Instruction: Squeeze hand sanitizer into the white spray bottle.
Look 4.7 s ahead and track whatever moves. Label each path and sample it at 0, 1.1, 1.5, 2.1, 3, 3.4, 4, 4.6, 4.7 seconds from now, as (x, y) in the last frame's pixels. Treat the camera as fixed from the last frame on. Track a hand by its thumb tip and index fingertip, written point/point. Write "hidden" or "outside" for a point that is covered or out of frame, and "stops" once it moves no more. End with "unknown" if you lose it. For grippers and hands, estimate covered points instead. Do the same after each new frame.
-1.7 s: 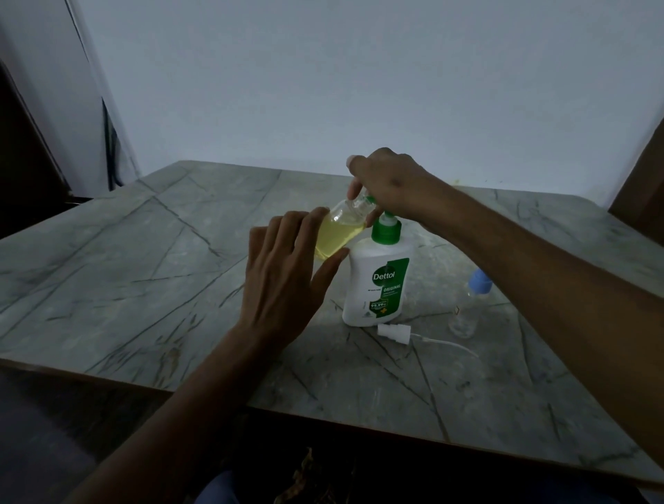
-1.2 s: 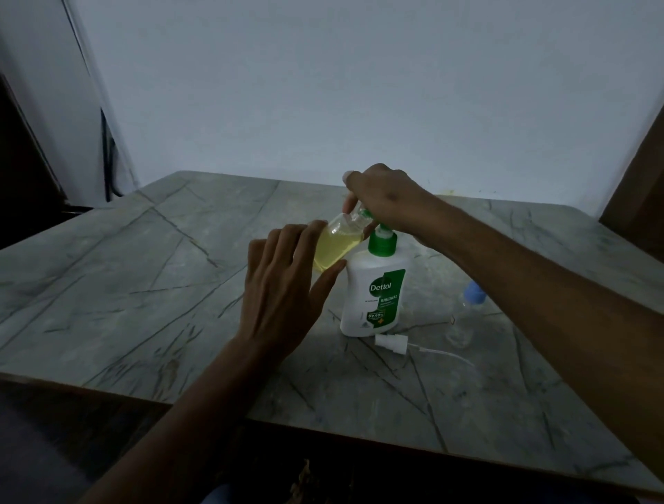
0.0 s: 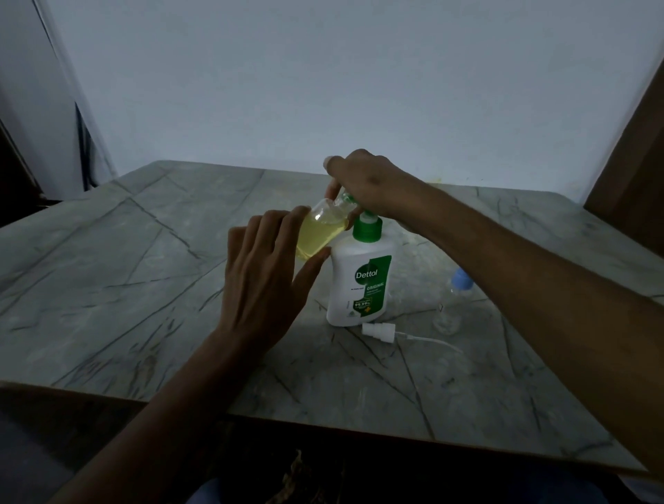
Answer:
right hand: (325, 161)/(329, 191) (328, 160)/(330, 187) (328, 159)/(330, 188) (326, 162)/(330, 190) (327, 156)/(330, 187) (327, 157)/(330, 187) (327, 154)/(330, 185) (333, 153)/(330, 189) (335, 152)/(330, 190)

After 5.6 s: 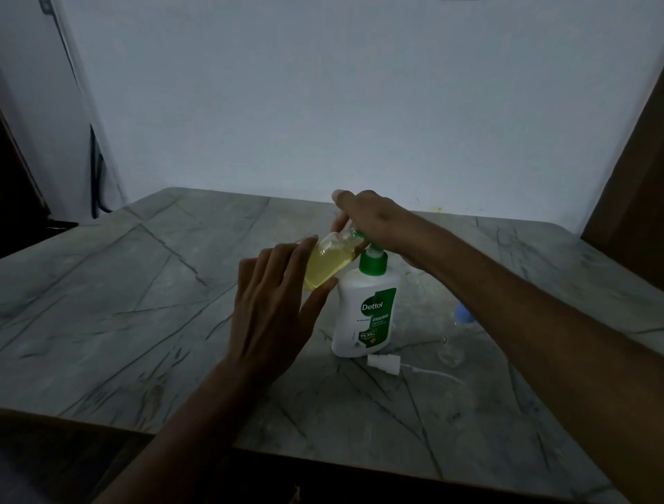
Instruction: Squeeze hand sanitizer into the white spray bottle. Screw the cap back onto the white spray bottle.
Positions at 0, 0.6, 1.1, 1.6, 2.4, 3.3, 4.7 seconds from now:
small bottle of yellow liquid: (327, 261) (329, 261) (327, 261) (318, 269) (305, 270) (292, 313) (378, 384)
white spray cap with tube: (385, 364) (385, 364) (385, 364) (385, 364) (385, 364) (385, 364) (464, 264)
left hand: (328, 281)/(305, 240) (329, 281)/(305, 243) (328, 280)/(305, 242) (328, 286)/(302, 261) (324, 283)/(298, 271) (323, 325)/(297, 310) (400, 413)/(364, 350)
right hand: (337, 191)/(333, 230) (335, 185)/(335, 221) (338, 187)/(334, 226) (354, 167)/(350, 198) (487, 173)/(454, 181) (437, 407)/(445, 387) (456, 298)/(454, 278)

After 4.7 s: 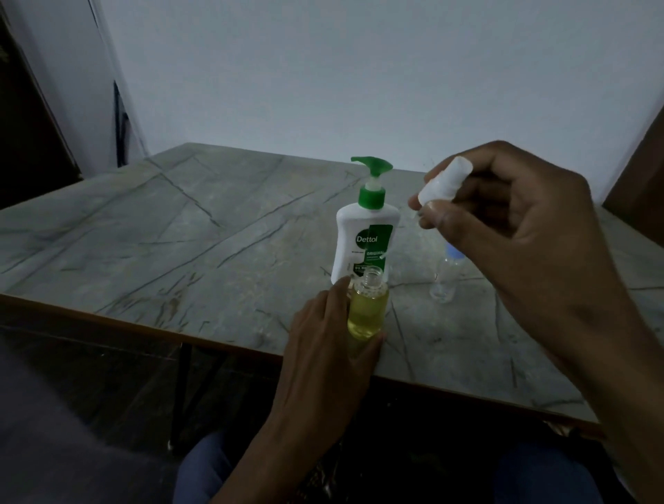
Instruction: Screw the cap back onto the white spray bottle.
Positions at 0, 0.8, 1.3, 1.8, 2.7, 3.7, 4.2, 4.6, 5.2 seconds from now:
white spray cap with tube: (444, 183) (397, 220) (424, 200) (384, 263) (379, 256) (377, 258) (379, 271) stops
left hand: (385, 333)/(356, 278) (374, 349)/(359, 299) (369, 341)/(358, 300) (368, 332)/(362, 305) (369, 333)/(357, 299) (365, 333)/(356, 305) (367, 331)/(358, 307) (364, 346)/(362, 307) (380, 335)/(376, 305)
right hand: (433, 211)/(432, 193) (386, 239)/(380, 228) (416, 224)/(408, 219) (379, 279)/(358, 267) (329, 269)/(380, 268) (345, 271)/(382, 266) (376, 281)/(359, 275) (365, 285)/(362, 273) (384, 324)/(393, 289)

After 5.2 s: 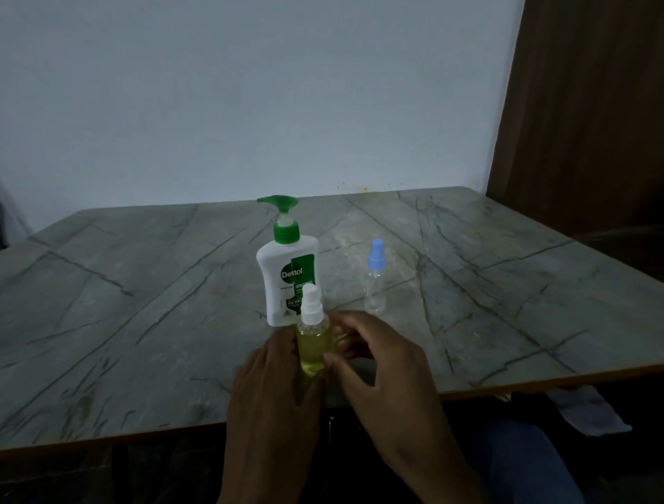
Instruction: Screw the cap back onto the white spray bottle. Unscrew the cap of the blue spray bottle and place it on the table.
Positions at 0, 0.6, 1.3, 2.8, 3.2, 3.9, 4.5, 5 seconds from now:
small bottle of yellow liquid: (314, 346) (454, 280) (426, 280) hidden hidden hidden hidden (431, 275)
white spray cap with tube: (311, 303) (458, 241) (422, 246) (431, 242) stops
small clear bottle: (376, 293) (376, 293) (376, 293) (357, 325) (355, 332) (360, 333) (357, 332) (358, 325)
blue spray cap with tube: (377, 256) (377, 256) (377, 256) (357, 287) (360, 286) (360, 286) (359, 290) (361, 277)
left hand: (325, 363)/(314, 335) (458, 296)/(442, 280) (426, 293)/(410, 278) (374, 331)/(364, 306) (372, 333)/(356, 308) (369, 334)/(358, 309) (370, 334)/(354, 315) (370, 337)/(357, 317)
right hand: (325, 352)/(325, 316) (540, 340)/(527, 325) (532, 349)/(530, 334) (376, 310)/(380, 285) (330, 290)/(362, 285) (340, 291)/(343, 274) (359, 303)/(340, 306) (350, 287)/(349, 284)

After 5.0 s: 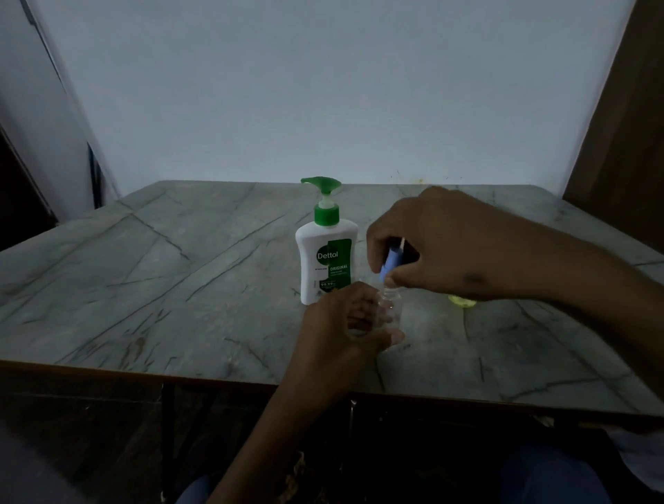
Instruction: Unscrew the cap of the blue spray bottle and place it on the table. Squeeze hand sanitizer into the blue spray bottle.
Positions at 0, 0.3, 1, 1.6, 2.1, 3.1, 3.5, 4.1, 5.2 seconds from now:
small clear bottle: (387, 316) (387, 313) (388, 313) (388, 313) (387, 311) (384, 252) (373, 260) (372, 248) (363, 229)
blue spray cap with tube: (391, 265) (460, 187) (440, 306) (440, 312) (461, 306) stops
Dettol pump bottle: (327, 256) (327, 256) (327, 256) (327, 256) (327, 256) (327, 256) (347, 267) (312, 262) (312, 260)
left hand: (397, 330)/(386, 308) (400, 334)/(387, 309) (402, 333)/(389, 309) (399, 333)/(389, 309) (397, 332)/(387, 305) (367, 170)/(310, 162) (336, 181)/(311, 168) (295, 185)/(328, 185) (311, 117)/(313, 156)
right hand: (381, 275)/(380, 272) (451, 206)/(423, 189) (432, 310)/(436, 304) (437, 321)/(437, 304) (406, 302)/(402, 295) (378, 251)/(382, 247) (369, 252)/(373, 247) (362, 249)/(364, 245) (352, 232)/(356, 223)

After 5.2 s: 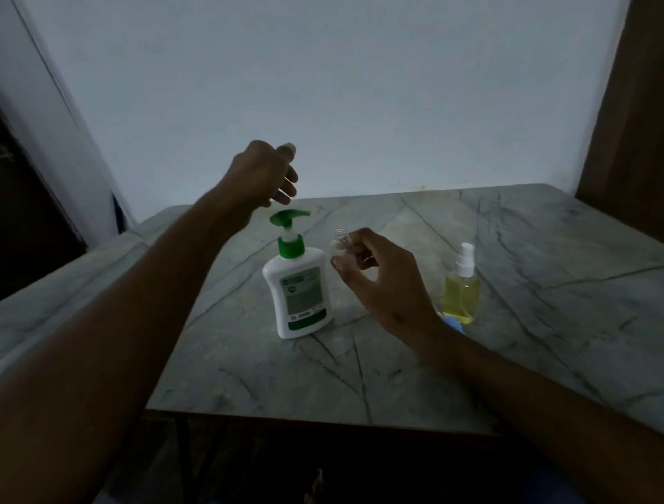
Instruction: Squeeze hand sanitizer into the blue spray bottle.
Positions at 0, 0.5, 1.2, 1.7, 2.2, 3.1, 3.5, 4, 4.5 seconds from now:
small clear bottle: (349, 253) (352, 236) (341, 241) stops
left hand: (290, 146)/(298, 182) (296, 173)/(298, 192) (301, 196)/(301, 206) (299, 207)/(298, 212) (300, 200)/(298, 207) (298, 200)/(298, 206) (297, 203)/(296, 208) (297, 201)/(298, 208) (297, 193)/(297, 204)
right hand: (337, 257)/(342, 247) (329, 244)/(345, 231) (321, 243)/(331, 225) (320, 255)/(341, 229) (328, 244)/(337, 215) (335, 254)/(345, 227) (338, 256)/(346, 227) (336, 254)/(345, 230) (336, 256)/(347, 233)

